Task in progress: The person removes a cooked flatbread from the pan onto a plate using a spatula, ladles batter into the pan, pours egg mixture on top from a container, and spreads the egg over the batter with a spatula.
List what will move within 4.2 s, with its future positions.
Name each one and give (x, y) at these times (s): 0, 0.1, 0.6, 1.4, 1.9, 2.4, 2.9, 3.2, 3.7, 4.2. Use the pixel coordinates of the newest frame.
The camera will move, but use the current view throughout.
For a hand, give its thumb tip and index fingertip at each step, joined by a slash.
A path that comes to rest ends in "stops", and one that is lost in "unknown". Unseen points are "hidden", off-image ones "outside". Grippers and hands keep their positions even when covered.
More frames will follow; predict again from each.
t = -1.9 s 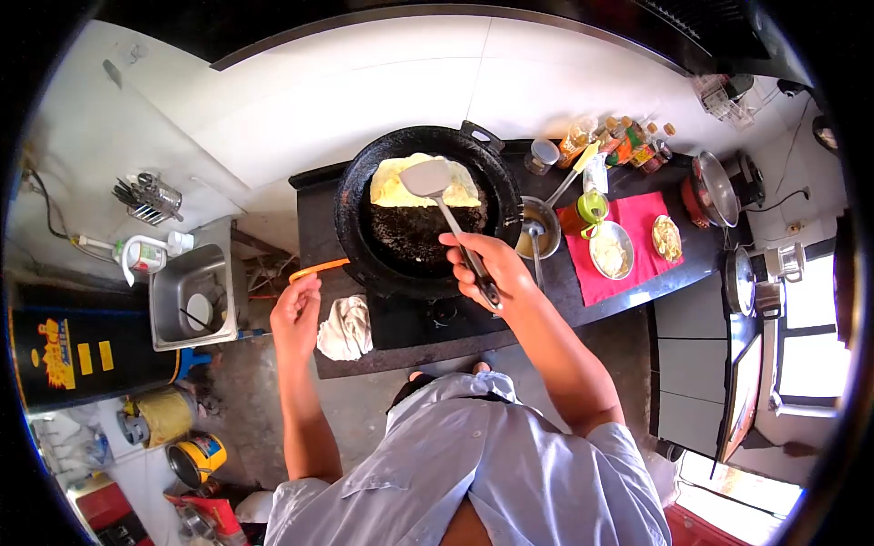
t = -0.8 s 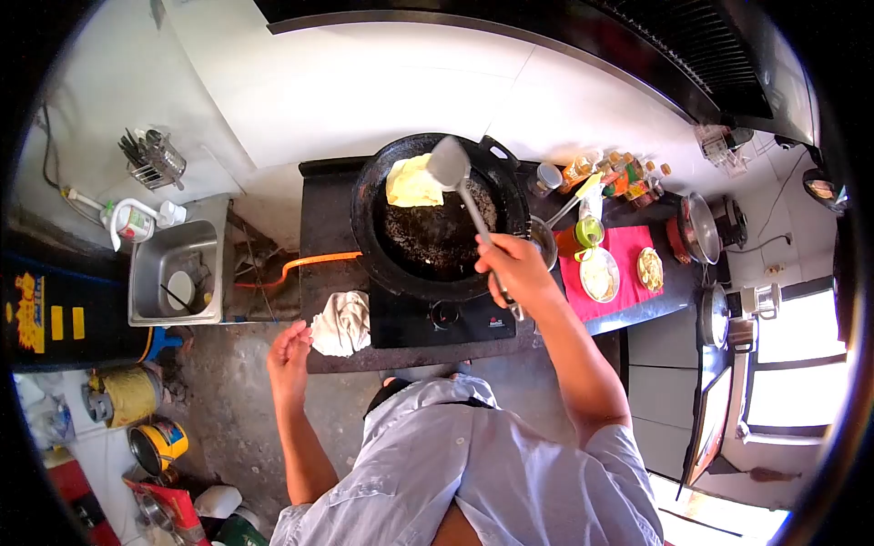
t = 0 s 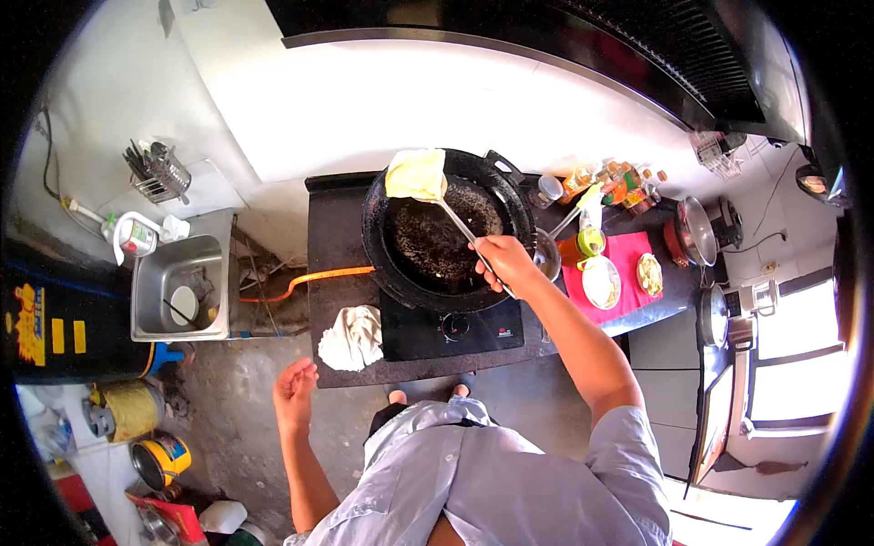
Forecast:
metal spatula with black handle: (455, 220) (464, 223) (640, 310) (660, 324) (618, 309) (602, 301) stops
cooked folded flatbread: (415, 176) (419, 176) (603, 245) (609, 285) stops
metal ladle: (540, 281) (540, 281) (540, 281) (540, 281) (540, 281) (540, 281) (545, 276) (552, 276) (550, 280) (566, 272)
left hand: (307, 371)/(307, 361) (306, 372)/(305, 360) (355, 376)/(353, 370) (416, 413)/(412, 406) (427, 412)/(421, 404) (409, 425)/(404, 417) (374, 388)/(372, 383) (374, 378)/(374, 373) (385, 377)/(384, 373) (392, 391)/(390, 385)
right hand: (478, 240)/(471, 251) (486, 246)/(476, 255) (640, 346)/(624, 345) (654, 342)/(650, 354) (583, 341)/(595, 329) (563, 319)/(573, 327) (546, 313)/(552, 294) (557, 307)/(557, 300) (563, 300)/(558, 303) (577, 299)/(576, 294)

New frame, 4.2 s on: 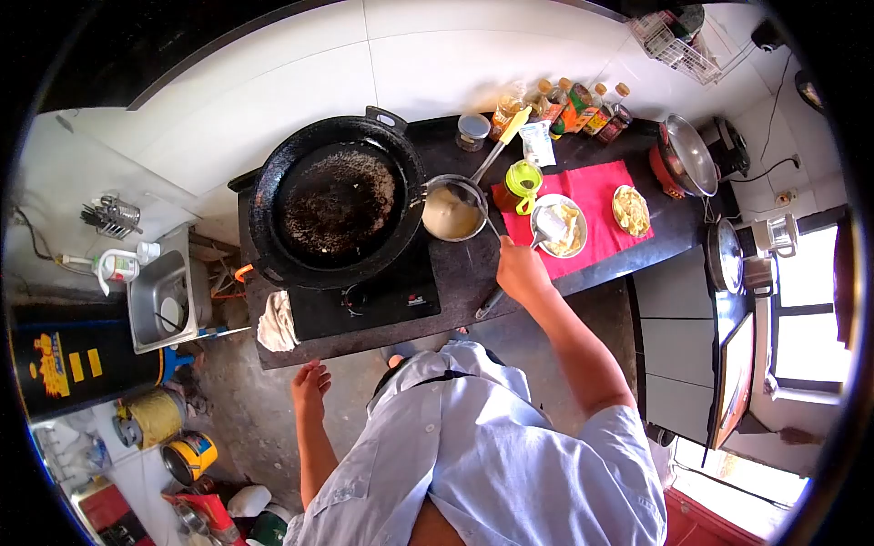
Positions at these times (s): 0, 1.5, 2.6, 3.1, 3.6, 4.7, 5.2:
metal ladle: (486, 221) (474, 229) (463, 229) (468, 231) (485, 229) (476, 209) (369, 219)
left hand: (317, 368)/(317, 363) (318, 376)/(319, 370) (323, 382)/(323, 376) (323, 381)/(324, 376) (308, 362)/(308, 358) (276, 319)/(270, 314) (277, 316)/(271, 316)
right hand: (503, 253)/(505, 246) (499, 252)/(494, 257) (483, 254)/(480, 258) (497, 260)/(489, 261) (518, 259)/(508, 261) (525, 248)/(519, 249) (430, 253)/(417, 256)

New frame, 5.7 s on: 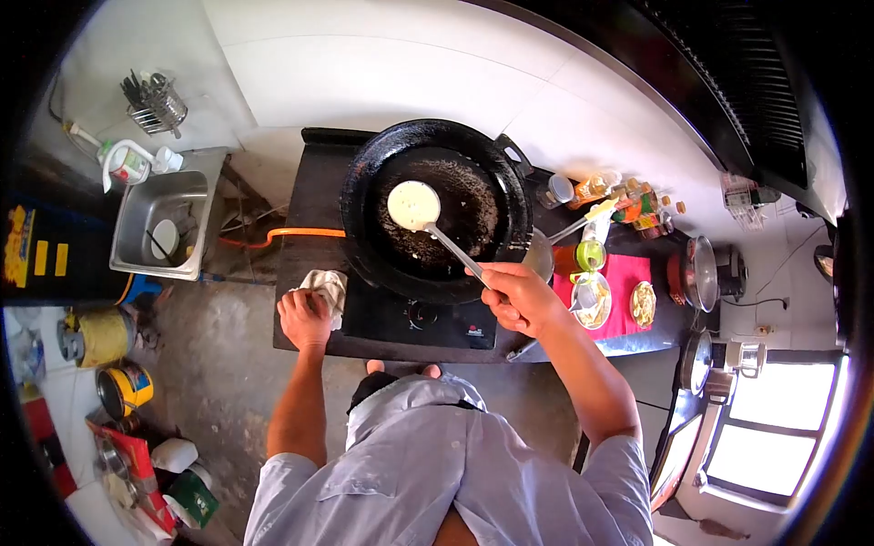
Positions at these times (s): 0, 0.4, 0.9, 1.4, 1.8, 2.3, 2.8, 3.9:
metal ladle: (440, 236) (450, 204) (499, 210) (504, 254) (464, 259) (452, 209) (500, 223) (514, 255)
right hand: (486, 273)/(471, 273) (487, 232)/(473, 234) (530, 239)/(518, 240) (542, 291)/(529, 290) (508, 295)/(495, 295) (488, 240)/(478, 241) (534, 267)/(522, 261) (525, 321)/(518, 304)

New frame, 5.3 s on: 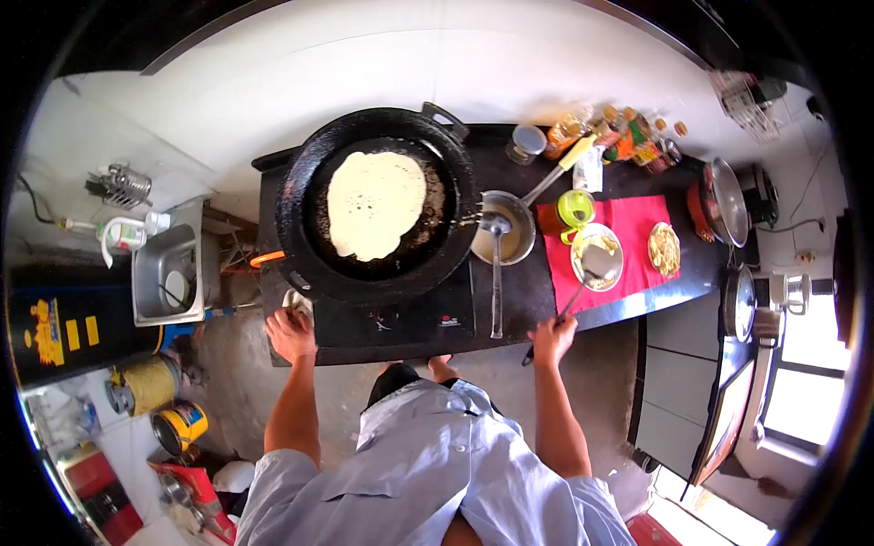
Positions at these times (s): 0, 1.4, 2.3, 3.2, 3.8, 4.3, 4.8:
metal spatula with black handle: (578, 291) (314, 222) (308, 257) (378, 283) (452, 245) (488, 198) (427, 179)
right hand: (553, 315)/(557, 316) (317, 233)/(320, 252) (313, 283)/(321, 301) (405, 322)/(418, 336) (500, 268)/(510, 278) (541, 202)/(547, 214) (474, 183)/(480, 197)

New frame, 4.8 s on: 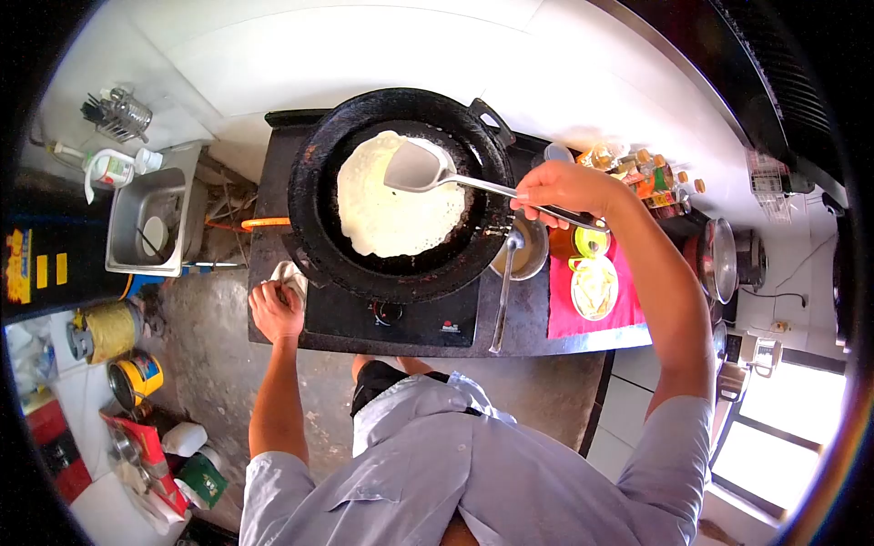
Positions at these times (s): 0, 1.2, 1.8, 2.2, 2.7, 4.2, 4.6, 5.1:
metal spatula with black handle: (475, 183) (479, 227) (413, 295) (333, 328) (375, 226) (508, 232) (526, 208) (536, 173)
right hand: (521, 199)/(520, 213) (498, 263)/(486, 274) (406, 333)/(396, 342) (322, 358)/(320, 377) (384, 257)/(384, 272) (558, 258)/(557, 257) (579, 226)/(577, 223) (584, 202)/(587, 203)

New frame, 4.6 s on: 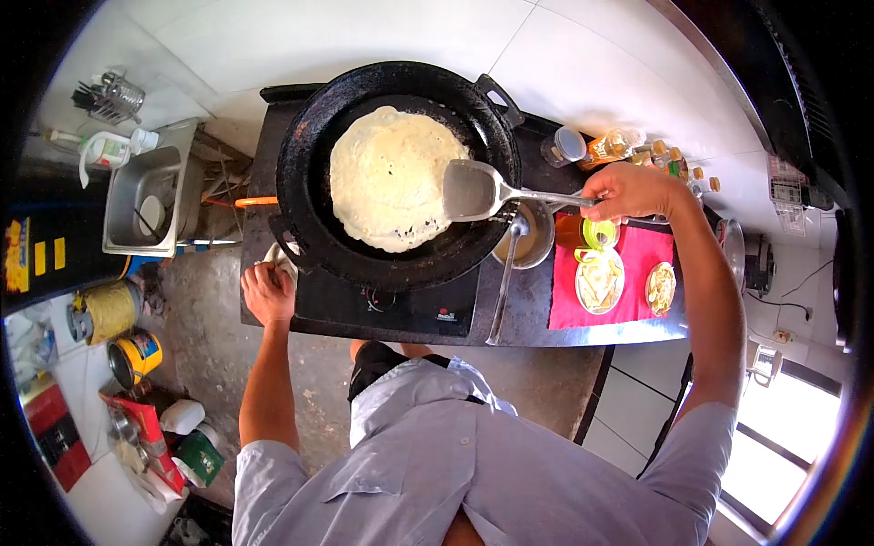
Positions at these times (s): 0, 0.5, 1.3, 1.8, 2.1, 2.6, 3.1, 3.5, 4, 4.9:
metal spatula with black handle: (533, 195) (545, 158) (425, 275) (339, 323) (366, 273) (420, 281) (447, 271) (542, 245) (471, 264) (306, 225)
metal ladle: (509, 266) (509, 266) (509, 266) (509, 266) (509, 266) (509, 266) (509, 266) (509, 266) (509, 266) (543, 278)
left hand: (276, 269)/(271, 269) (276, 270)/(270, 269) (276, 270)/(269, 269) (278, 273)/(271, 270) (277, 273)/(271, 270) (278, 275)/(269, 271) (280, 297)/(268, 286) (319, 334)/(309, 325) (494, 364)/(498, 361) (316, 325)/(320, 338)
right hand: (589, 219)/(587, 215) (596, 194)/(600, 194) (424, 315)/(414, 330) (337, 358)/(331, 379) (366, 318)/(367, 335) (440, 332)/(439, 347) (488, 305)/(488, 315) (583, 281)/(578, 291) (479, 339)/(462, 331) (538, 316)/(536, 298)

